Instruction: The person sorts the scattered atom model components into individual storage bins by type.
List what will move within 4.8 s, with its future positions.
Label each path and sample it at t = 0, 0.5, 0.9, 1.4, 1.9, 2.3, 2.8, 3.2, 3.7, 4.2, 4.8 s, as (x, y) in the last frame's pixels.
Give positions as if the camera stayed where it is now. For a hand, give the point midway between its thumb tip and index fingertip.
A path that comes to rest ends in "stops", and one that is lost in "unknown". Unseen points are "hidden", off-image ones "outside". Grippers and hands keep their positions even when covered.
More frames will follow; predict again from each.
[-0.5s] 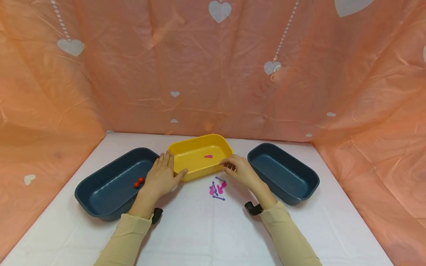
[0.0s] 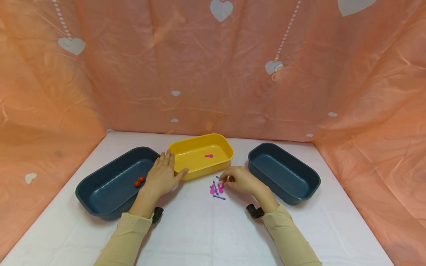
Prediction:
pink teardrop-shaped model piece: (224, 184) (225, 184) (224, 186) (224, 187) (225, 188) (220, 178) (215, 159) (211, 152) (215, 162) stops
right hand: (219, 184) (219, 188) (220, 188) (221, 190) (222, 189) (218, 180) (214, 161) (210, 154) (212, 154) (216, 162) (216, 178)

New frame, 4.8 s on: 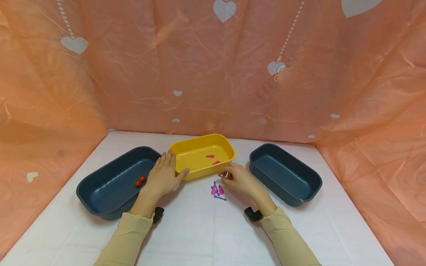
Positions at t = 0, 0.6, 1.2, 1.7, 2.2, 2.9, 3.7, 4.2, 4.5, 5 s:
pink teardrop-shaped model piece: (221, 191) (220, 190) (221, 190) (220, 189) (219, 184) (215, 161) hidden hidden hidden hidden
right hand: (217, 178) (216, 190) (216, 191) (215, 190) (215, 183) (211, 160) (212, 153) (216, 162) (214, 171) (210, 184)

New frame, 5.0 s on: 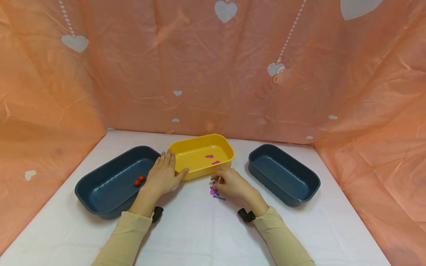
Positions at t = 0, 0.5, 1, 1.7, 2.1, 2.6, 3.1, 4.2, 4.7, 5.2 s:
pink teardrop-shaped model piece: (212, 191) (212, 191) (213, 192) (212, 194) (209, 185) (208, 165) (209, 153) (211, 160) stops
right hand: (210, 184) (209, 190) (210, 191) (211, 191) (210, 183) (209, 164) (210, 152) (214, 150) (233, 151) (264, 166)

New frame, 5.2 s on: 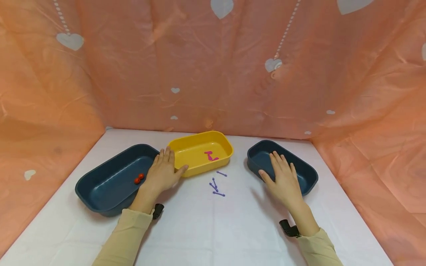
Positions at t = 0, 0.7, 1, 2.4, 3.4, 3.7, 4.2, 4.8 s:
purple bond stick: (218, 194) (218, 194) (218, 194) (220, 195) (249, 167) (263, 161) (270, 159) hidden
right hand: (262, 163) (299, 177) (303, 180) stops

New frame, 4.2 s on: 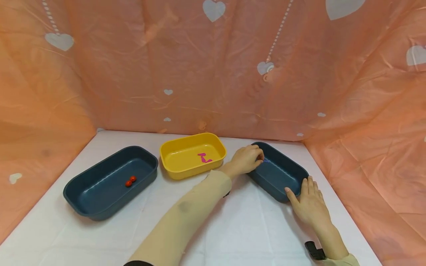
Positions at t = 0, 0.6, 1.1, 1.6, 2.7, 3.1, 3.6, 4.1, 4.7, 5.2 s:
purple bond stick: hidden hidden hidden hidden (206, 191) (206, 191) (210, 190) (224, 179) (248, 172) (262, 165)
left hand: (260, 162) (254, 164) (239, 164) (219, 173) (202, 191) (202, 192) (205, 190) (219, 180) (242, 173) (257, 166)

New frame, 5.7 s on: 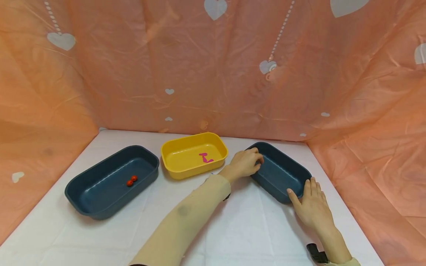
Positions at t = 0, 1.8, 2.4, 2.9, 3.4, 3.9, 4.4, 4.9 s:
left hand: (259, 165) (220, 175) (210, 188) stops

